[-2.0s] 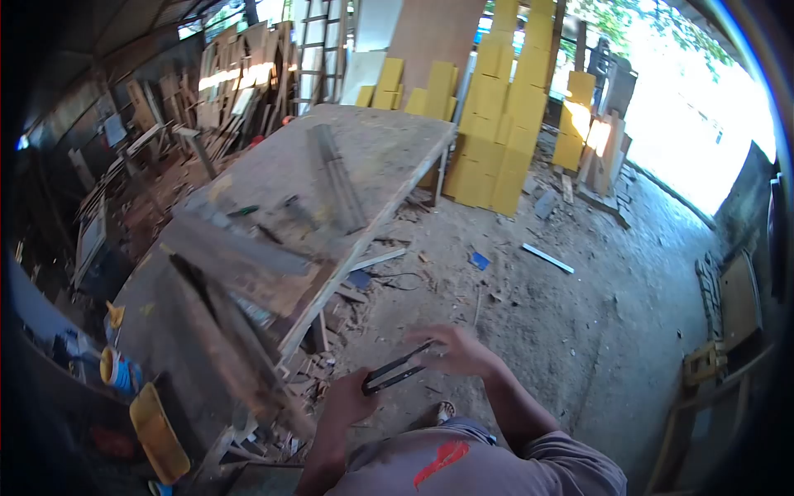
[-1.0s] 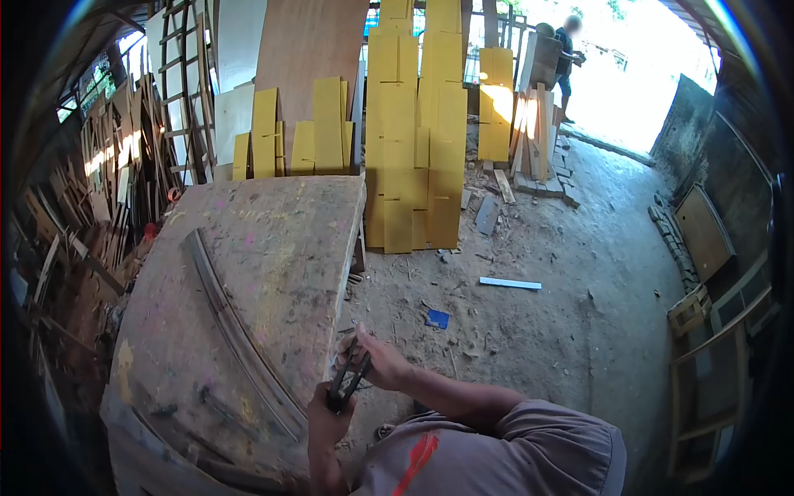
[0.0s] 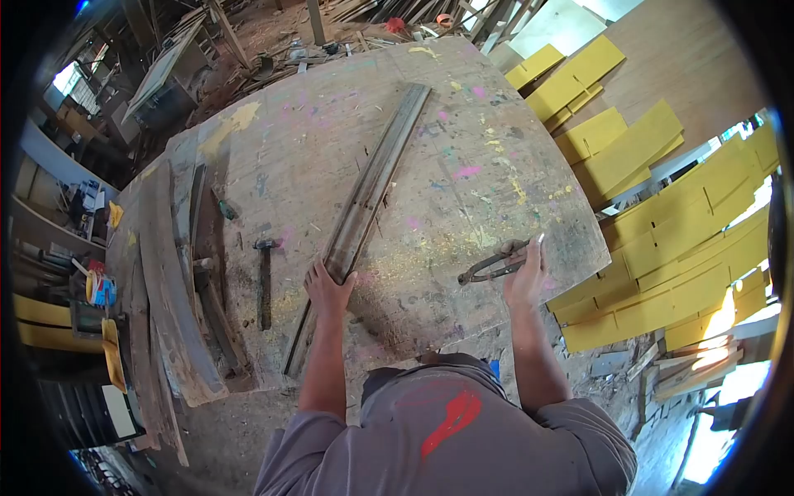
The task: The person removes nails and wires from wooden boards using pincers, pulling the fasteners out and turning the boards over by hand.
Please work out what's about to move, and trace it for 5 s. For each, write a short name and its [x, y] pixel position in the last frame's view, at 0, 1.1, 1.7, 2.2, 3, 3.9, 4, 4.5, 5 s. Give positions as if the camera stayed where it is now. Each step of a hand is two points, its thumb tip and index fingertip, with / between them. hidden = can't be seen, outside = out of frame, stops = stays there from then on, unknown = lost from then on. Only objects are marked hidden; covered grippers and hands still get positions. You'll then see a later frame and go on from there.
dark metal pincers: [494, 265] [457, 269] [416, 250] [405, 240] [479, 202] [601, 177] [615, 189] [533, 199] [528, 192]
long grooved wooden board: [359, 221] [412, 295] [413, 293] [414, 294] [407, 294] [424, 279] [424, 281] [415, 291] [427, 283]
left hand: [353, 276]/[318, 257] [398, 333]/[369, 300] [408, 320]/[371, 295] [408, 320]/[371, 294] [408, 323]/[372, 297] [407, 329]/[374, 300] [402, 336]/[371, 305] [474, 289]/[450, 260] [498, 238]/[465, 225]
right hand: [538, 237]/[521, 242] [456, 282]/[442, 255] [395, 219]/[397, 228] [378, 210]/[383, 218] [518, 153]/[507, 151] [663, 189]/[655, 146] [662, 203]/[660, 161] [546, 200]/[537, 175] [529, 199]/[517, 183]

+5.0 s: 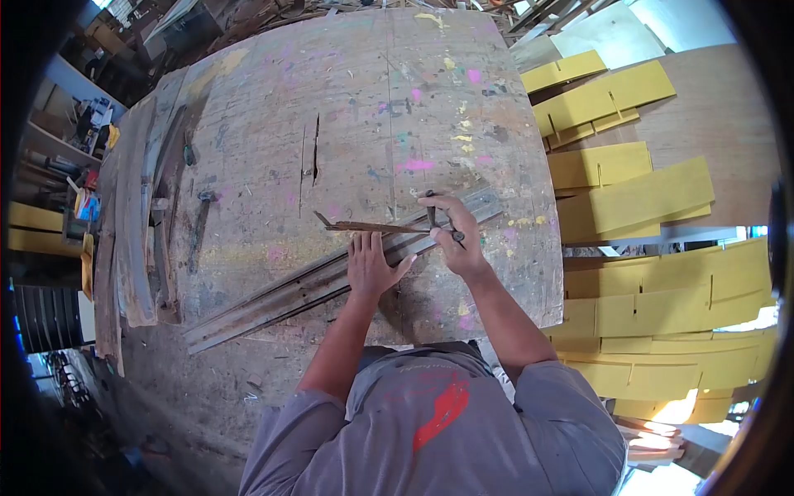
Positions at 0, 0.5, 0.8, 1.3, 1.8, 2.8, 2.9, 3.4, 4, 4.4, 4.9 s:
dark metal pincers: [440, 221] [424, 186] [441, 158] [550, 150] [599, 260] [454, 215] [456, 219] [451, 215] [293, 278] [274, 291] [292, 271]
long grooved wooden board: [337, 275] [335, 272] [329, 270] [345, 268] [345, 272] [314, 282] [311, 283] [297, 288] [294, 291] [277, 296] [273, 298]
thin bent wood strip: [385, 228] [378, 181] [412, 150] [520, 131] [583, 244] [413, 165] stops
left hand: [413, 256]/[378, 230] [410, 256]/[378, 225] [409, 254]/[377, 223] [411, 256]/[381, 225] [411, 256]/[380, 224] [294, 298]/[285, 288] [297, 297]/[290, 288] [290, 311]/[285, 306] [252, 293]/[246, 290] stops
right hand: [439, 231]/[426, 206] [411, 132]/[412, 135] [439, 113]/[435, 119] [598, 153]/[601, 150] [626, 275]/[624, 263] [469, 178]/[460, 156] [460, 177]/[457, 162] [435, 171]/[429, 172] [306, 287]/[287, 252] [285, 303]/[270, 281] [306, 246]/[312, 235]

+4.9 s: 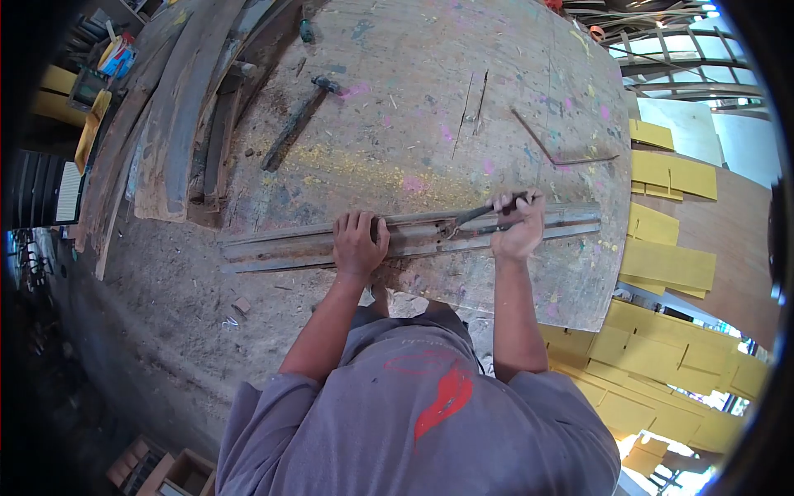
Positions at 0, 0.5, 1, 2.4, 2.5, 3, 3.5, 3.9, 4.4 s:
dark metal pincers: [481, 218] [538, 199] [506, 234] [552, 234] [546, 235] [533, 236] [525, 211] [516, 206] [484, 179]
long grooved wooden board: [411, 236] [426, 234] [430, 234] [433, 234] [435, 234] [440, 235] [436, 232] stops
right hand: [521, 203]/[527, 195] [578, 211]/[576, 187] [517, 257]/[523, 223] [583, 244]/[590, 233] [575, 247]/[583, 232] [540, 244]/[548, 231] [534, 224]/[545, 198] [526, 214]/[536, 191] [484, 123]/[478, 128]

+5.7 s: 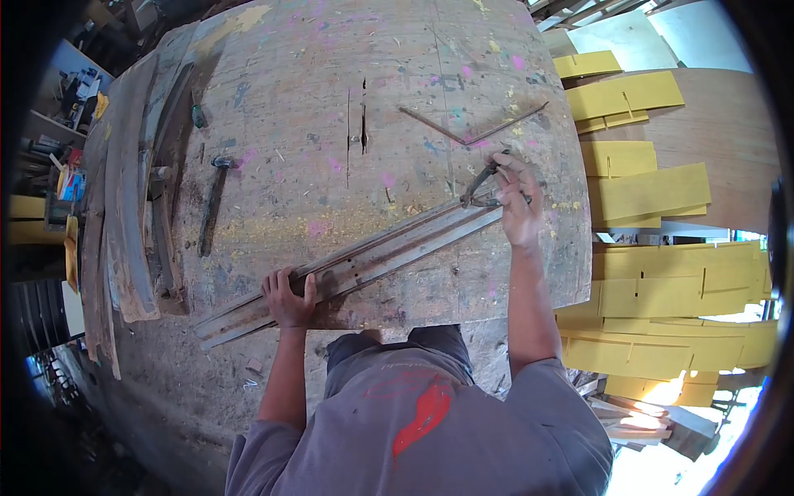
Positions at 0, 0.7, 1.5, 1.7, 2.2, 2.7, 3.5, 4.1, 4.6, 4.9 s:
dark metal pincers: [485, 186] [446, 169] [532, 162] [526, 168] [535, 201] [505, 209] [587, 224] [587, 230] [584, 214] [539, 203]
long grooved wooden board: [362, 263] [386, 250] [402, 246] [403, 246] [407, 284] [415, 293] [432, 283] stops
left hand: [310, 276]/[292, 271] [404, 241]/[370, 217] [404, 243]/[379, 229] [406, 244]/[381, 228] [476, 283]/[453, 240] [486, 290]/[463, 248] stops
right hand: [504, 199]/[498, 158] [422, 110]/[425, 119] [556, 163]/[553, 131] [541, 167]/[537, 138] [538, 178]/[547, 176] [500, 153]/[498, 155] [604, 236]/[606, 204] [595, 248]/[598, 223] [586, 216]/[593, 210] [536, 151]/[532, 151]

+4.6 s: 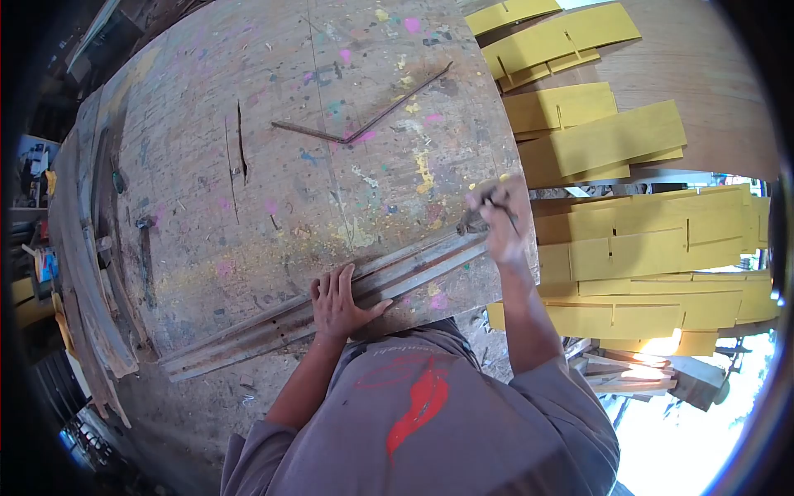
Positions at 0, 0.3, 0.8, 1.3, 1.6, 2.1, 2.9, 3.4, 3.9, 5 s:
dark metal pincers: [484, 208] [450, 188] [471, 142] [428, 247] [332, 322] [204, 360] [191, 352] [204, 301] [240, 261] [146, 369]
long grooved wooden board: [325, 305] [324, 305] [324, 301] [300, 324] [281, 324] [239, 345] [246, 332] [249, 328] [243, 328] [203, 355]
left hand: [387, 303]/[351, 268] [387, 304]/[350, 267] [385, 300]/[347, 261] [323, 298]/[295, 284] [208, 342]/[199, 339] [218, 374]/[184, 349] [235, 354]/[198, 324] [237, 354]/[200, 320] [236, 355]/[198, 317] [178, 360]/[147, 343]
right hand: [489, 211]/[495, 202] [435, 127]/[432, 128] [498, 121]/[491, 104] [474, 247]/[469, 200] [364, 332]/[355, 291] [219, 368]/[200, 345] [205, 360]/[185, 341] [181, 256]/[181, 252] [209, 220]/[217, 216] [158, 381]/[142, 357]

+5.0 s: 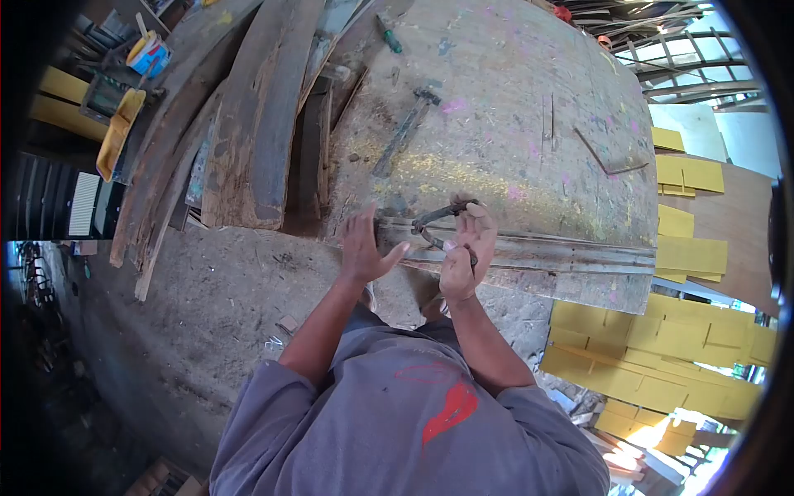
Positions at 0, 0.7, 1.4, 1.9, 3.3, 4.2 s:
dark metal pincers: [439, 226] [414, 186] [414, 189] [414, 186] [425, 183] [511, 186]
long grooved wooden board: [511, 250] [490, 239] [520, 245] [523, 244] [526, 245] [545, 251]
left hand: [405, 247]/[373, 203] [398, 251]/[355, 197] [438, 284]/[461, 265] [446, 283]/[470, 255] [441, 279]/[453, 264] [440, 285]/[473, 258]
right hand: [449, 249]/[470, 206] [425, 136]/[430, 133] [428, 141]/[424, 132] [418, 129]/[415, 131] [431, 135]/[427, 142] [529, 191]/[539, 161]

